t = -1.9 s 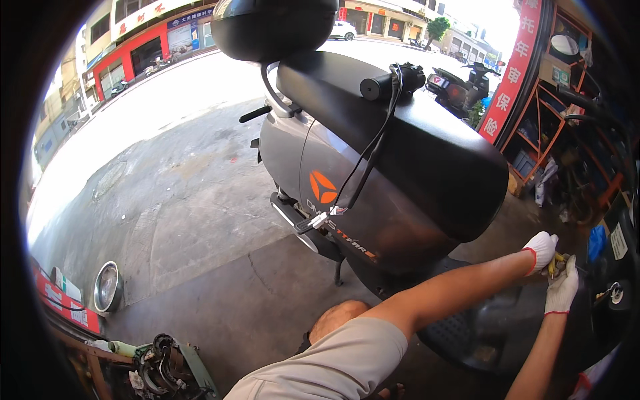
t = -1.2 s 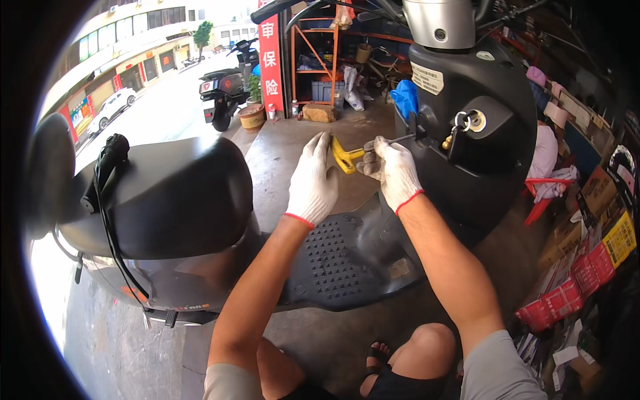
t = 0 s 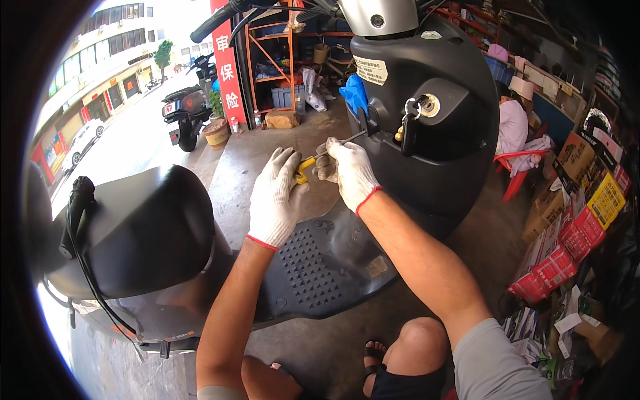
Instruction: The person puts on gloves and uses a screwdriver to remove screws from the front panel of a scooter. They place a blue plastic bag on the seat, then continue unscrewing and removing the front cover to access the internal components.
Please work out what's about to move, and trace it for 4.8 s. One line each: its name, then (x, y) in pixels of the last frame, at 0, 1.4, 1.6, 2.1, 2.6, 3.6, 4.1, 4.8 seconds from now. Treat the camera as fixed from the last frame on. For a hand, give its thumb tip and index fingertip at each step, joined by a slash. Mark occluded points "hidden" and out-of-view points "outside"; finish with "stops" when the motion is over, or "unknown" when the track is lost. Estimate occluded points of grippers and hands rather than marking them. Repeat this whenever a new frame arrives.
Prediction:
left hand: (296, 171)/(290, 149) (295, 165)/(290, 155) (283, 159)/(287, 163) (290, 173)/(288, 158) (284, 171)/(282, 154) (292, 173)/(290, 159) (285, 165)/(287, 157) (296, 174)/(293, 155)

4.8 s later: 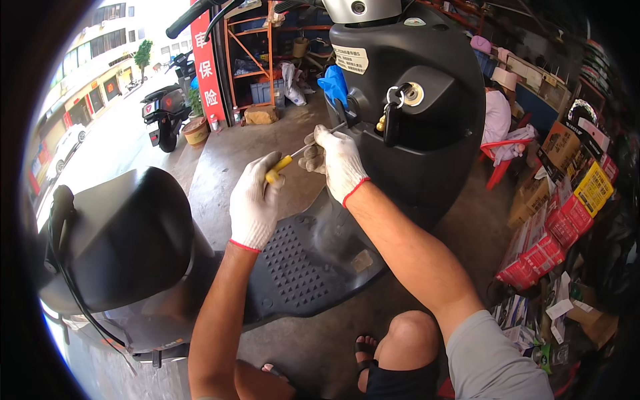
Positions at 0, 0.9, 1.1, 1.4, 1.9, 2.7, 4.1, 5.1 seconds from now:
yellow T-handle hex key: (289, 160) (283, 164) (287, 187) (265, 168) (291, 249) (298, 266) (322, 279) (313, 273)
small black plastic hook: (345, 115) (345, 115) (345, 115) (345, 106) (299, 175) (274, 270) (265, 257) (270, 266)
left hand: (273, 170)/(270, 150) (256, 148)/(254, 139) (313, 114)/(303, 105) (349, 108)/(330, 106) (294, 176)/(295, 168) (270, 258)/(273, 258) (271, 251)/(269, 252) (263, 253)/(270, 257)
right hand: (319, 127)/(309, 140) (315, 135)/(310, 138) (316, 134)/(312, 133) (312, 133)/(314, 125) (289, 210)/(288, 219) (299, 275)/(302, 278) (311, 282)/(308, 290) (312, 278)/(318, 284)

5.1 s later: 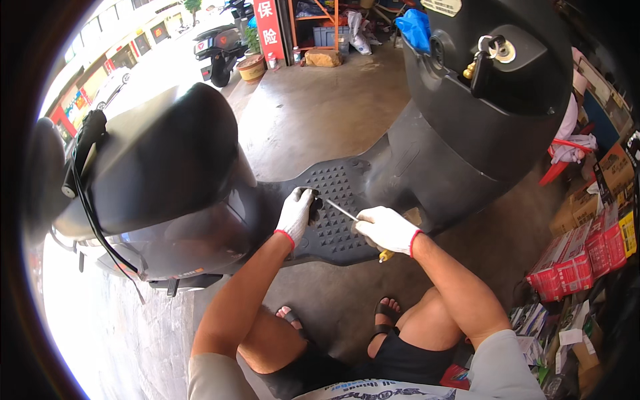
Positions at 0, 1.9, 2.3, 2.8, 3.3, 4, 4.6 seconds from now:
yellow T-handle hex key: (358, 221) (359, 208) (354, 206) (356, 212) (368, 221) stops
small black plastic hook: (315, 205) (303, 219) stops
blue plastic raincoat: (414, 30) (414, 30) (447, 48) (404, 21) (387, 2) outside (270, 15)
left hand: (310, 191)/(316, 196) (360, 231)/(361, 217) (357, 235)/(358, 223) (344, 232)/(345, 219) (359, 136)/(348, 109) (385, 9)/(385, 5) outside
right hand: (358, 225)/(362, 233) (386, 22)/(391, 13) (434, 42)/(442, 43) outside outside outside (400, 114)/(397, 99)

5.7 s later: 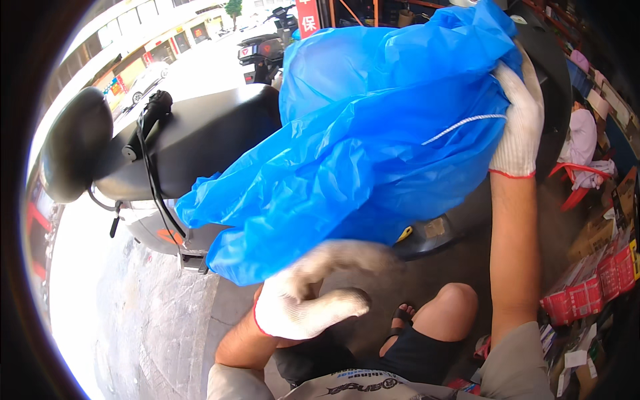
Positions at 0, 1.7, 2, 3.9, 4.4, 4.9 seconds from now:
blue plastic raincoat: (370, 145) (133, 224) (146, 271) (107, 154) (102, 154) (102, 154)
left hand: (365, 323)/(374, 238) (88, 240)/(68, 191) (151, 304)/(144, 279) (100, 135)/(94, 128) (118, 166)/(119, 137) (329, 256)/(338, 245)
right hand: (503, 58)/(501, 35) (134, 204)/(129, 187) (124, 235)/(120, 242) (329, 260)/(320, 262) (324, 257)/(315, 258) (360, 247)/(350, 242)

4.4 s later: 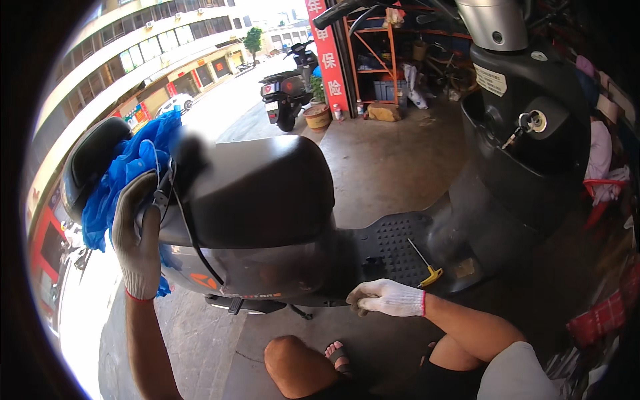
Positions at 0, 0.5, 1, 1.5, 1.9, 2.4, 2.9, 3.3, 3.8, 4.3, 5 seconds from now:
left hand: (148, 213)/(147, 182) (365, 305)/(373, 295) (360, 301)/(365, 297) (363, 301)/(366, 298) (365, 299)/(365, 298) (365, 298)/(365, 298) (364, 301)/(366, 299) (360, 306)/(364, 302) stops
right hand: (358, 305)/(348, 305) (393, 295)/(383, 290) (409, 297)/(403, 291) (411, 299)/(403, 296) (413, 298)/(404, 296) (413, 298)/(405, 296) (410, 303)/(403, 301) (404, 305)/(398, 300) (404, 306)/(398, 301) (431, 270)/(423, 266) (491, 234)/(481, 233)

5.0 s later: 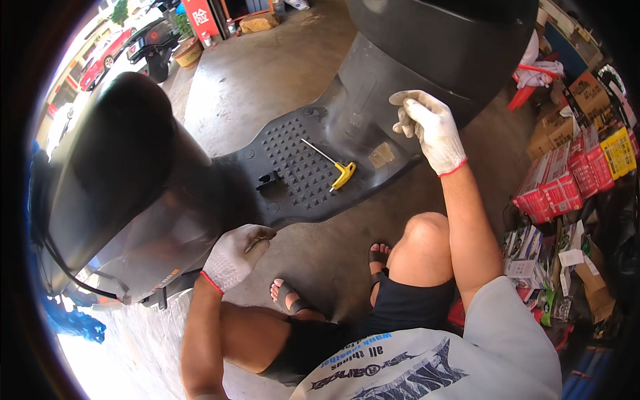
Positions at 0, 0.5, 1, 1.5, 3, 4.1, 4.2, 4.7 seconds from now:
left hand: (265, 243)/(271, 235) (250, 255)/(252, 248) (213, 390)/(209, 382) outside outside outside outside outside
right hand: (407, 106)/(394, 107) (431, 225)/(426, 223) (349, 168)/(334, 170) (254, 290)/(254, 296) (265, 246)/(266, 248) (255, 247)/(256, 249) (256, 245)/(257, 247) (263, 242)/(263, 243)

